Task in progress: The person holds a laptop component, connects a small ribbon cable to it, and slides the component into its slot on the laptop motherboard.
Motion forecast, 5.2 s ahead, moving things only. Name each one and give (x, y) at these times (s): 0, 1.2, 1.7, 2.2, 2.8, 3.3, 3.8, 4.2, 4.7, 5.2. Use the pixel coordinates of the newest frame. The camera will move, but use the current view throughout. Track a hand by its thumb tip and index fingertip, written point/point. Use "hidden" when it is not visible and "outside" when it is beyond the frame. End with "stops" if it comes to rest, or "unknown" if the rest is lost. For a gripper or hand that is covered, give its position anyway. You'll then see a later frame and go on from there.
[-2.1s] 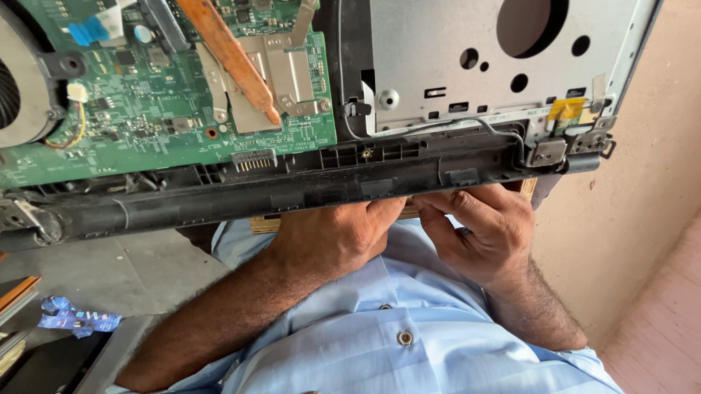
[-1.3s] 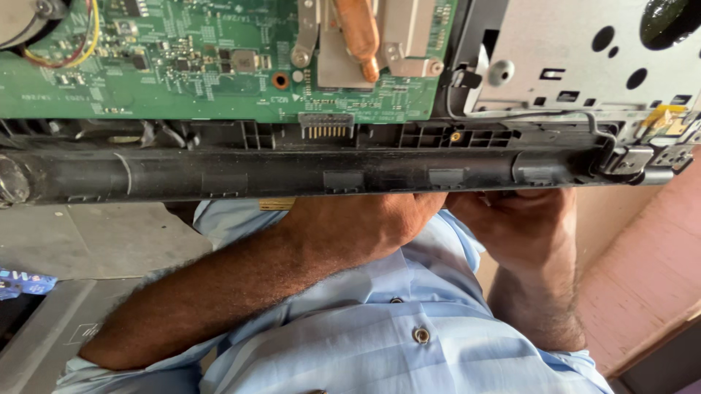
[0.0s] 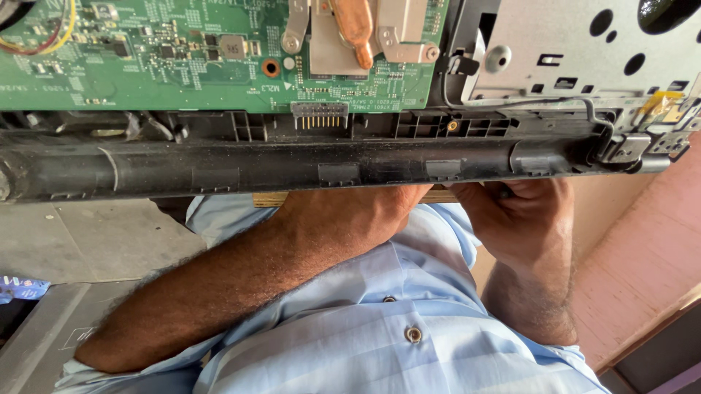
small black screwdriver: (498, 190) (485, 219) (487, 213) (491, 200) (466, 192) (466, 193) (457, 202) (455, 202) (460, 205) (470, 194)
left hand: (432, 170)/(407, 148) (422, 173)/(411, 150) (421, 169)/(404, 157) (427, 173)/(406, 154) (417, 163)/(398, 161) (414, 160)/(392, 159) (425, 162)/(401, 154) (423, 158)/(402, 158) (418, 162)/(399, 156) (409, 163)/(391, 166)
right hand: (462, 175)/(465, 160) (464, 211)/(520, 227) (463, 204)/(514, 219) (480, 192)/(520, 206) (453, 185)/(494, 185) (464, 195)/(501, 204) (461, 209)/(488, 217) (461, 208)/(482, 213) (460, 203)/(486, 223) (464, 196)/(502, 218)

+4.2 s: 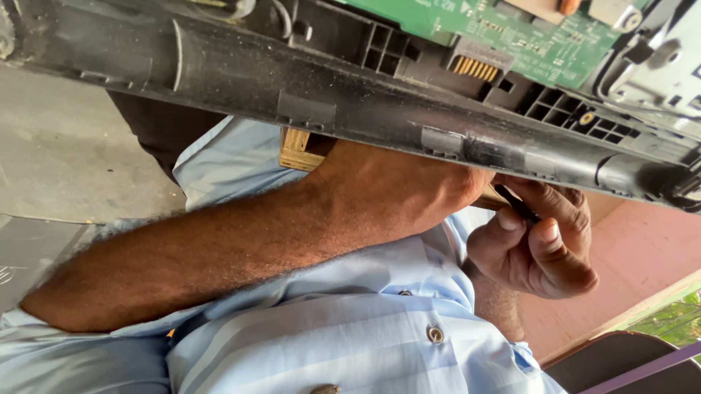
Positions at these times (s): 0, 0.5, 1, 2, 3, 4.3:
small black screwdriver: (517, 205) (519, 209) (529, 201) (594, 241) hidden hidden
left hand: (485, 152)/(461, 145) (477, 154)/(458, 143) (462, 153)/(440, 152) (464, 164)/(454, 150) (458, 182)/(478, 167) (485, 167)/(492, 110)
right hand: (516, 213)/(554, 222) (513, 207)/(552, 233) (520, 201)/(563, 232) (561, 231)/(621, 245) (485, 224)/(498, 215) outside

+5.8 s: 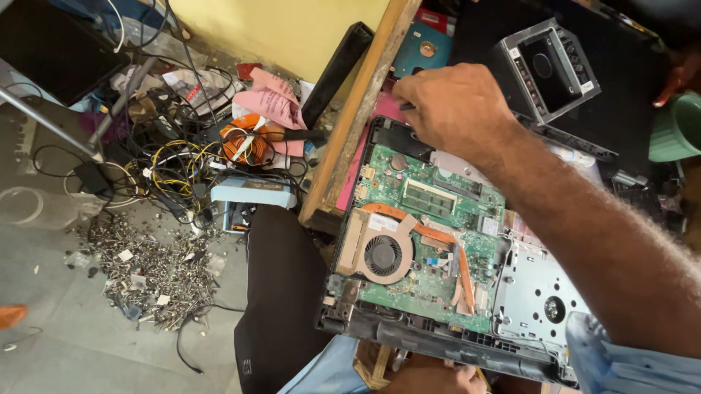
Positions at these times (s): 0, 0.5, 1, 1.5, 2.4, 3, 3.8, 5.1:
right hand: (410, 113)/(405, 101) outside/(580, 381) outside outside outside outside outside outside

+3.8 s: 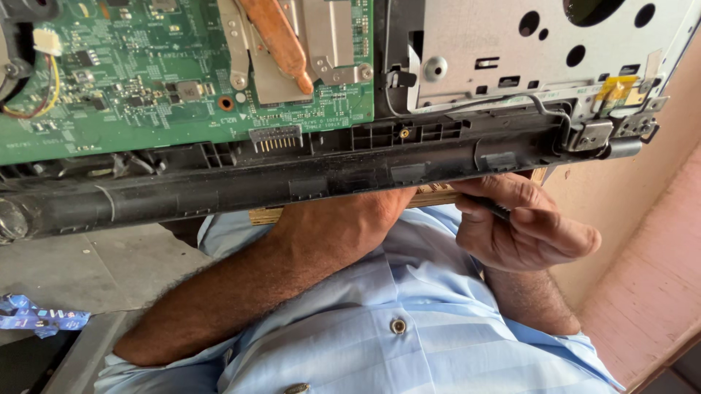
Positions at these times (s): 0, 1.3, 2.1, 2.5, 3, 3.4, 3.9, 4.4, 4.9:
2.5-inch drive in metal bracket: hidden hidden (398, 213) (398, 239) (381, 231) (380, 239) (395, 262) (431, 332) (414, 290)
small black screwdriver: (490, 206) (569, 212) hidden hidden hidden hidden hidden hidden hidden
left hand: (400, 185)/(395, 166) (398, 194)/(388, 188) (379, 224)/(379, 209) (367, 261)/(352, 228) (354, 245)/(343, 219) (347, 250)/(336, 224) (381, 270)/(362, 246) (386, 320)/(377, 310) (373, 308)/(338, 290)
right hand: (468, 196)/(530, 205) (548, 202)/(600, 201) (467, 220)/(488, 192) (422, 249)/(435, 216) (416, 262)/(437, 243) (423, 268)/(440, 252) (442, 276)/(471, 244) (470, 361)/(555, 324) (454, 299)/(577, 268)

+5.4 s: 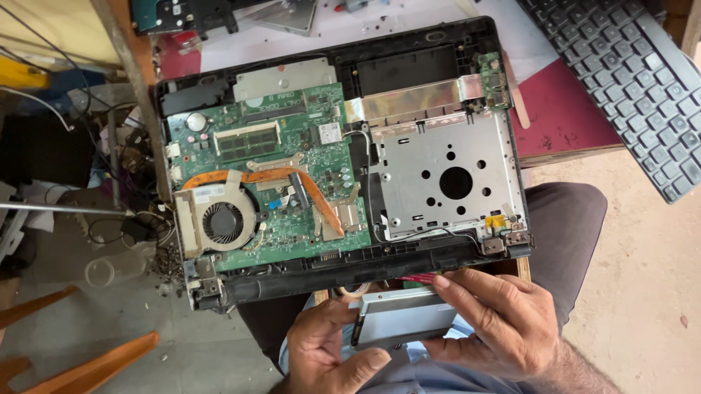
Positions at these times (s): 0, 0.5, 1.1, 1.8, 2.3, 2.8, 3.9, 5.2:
2.5-inch drive in metal bracket: (403, 317) (402, 316) (350, 359) (273, 356) (277, 352) (292, 337) (313, 334) (329, 336)
left hand: (381, 353)/(371, 312) (377, 339)/(376, 326) outside/(360, 290) (294, 349)/(287, 314) (312, 354)/(284, 301) (324, 368)/(321, 290) (321, 353)/(325, 336) (338, 365)/(327, 332)
right hand: (422, 335)/(443, 277) (418, 335)/(439, 271) (368, 376)/(401, 295) outside outside (448, 290)/(452, 251) (350, 353)/(355, 332) (364, 346)/(373, 323)

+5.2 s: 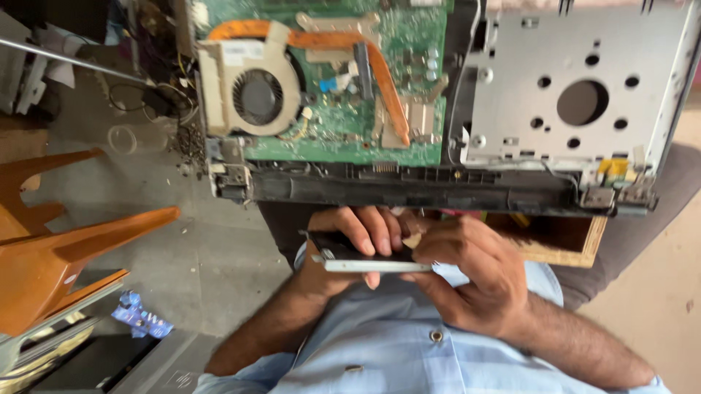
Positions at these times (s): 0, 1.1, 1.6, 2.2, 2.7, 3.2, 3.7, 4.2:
2.5-inch drive in metal bracket: (367, 256) (436, 243) (424, 227) (252, 293) (286, 272) (386, 262) (391, 260) (380, 261)
drive connector with blue-tipped ribbon cable: (358, 73) (358, 73) (358, 73) (358, 73) (379, 70) (402, 204) (401, 224) (398, 217)
left hand: (374, 289)/(366, 251) (425, 260)/(433, 211) (411, 270)/(415, 209) (286, 290)/(274, 217) (312, 278)/(326, 209) (396, 271)/(431, 251) (406, 265)/(427, 265) (396, 261)/(420, 232)
right hand: (404, 274)/(423, 253) (474, 279)/(479, 207) (432, 263)/(474, 187) (420, 80)/(397, 60) (386, 81)/(326, 49) (403, 232)/(385, 211) (397, 247)/(383, 230) (396, 236)/(384, 220)

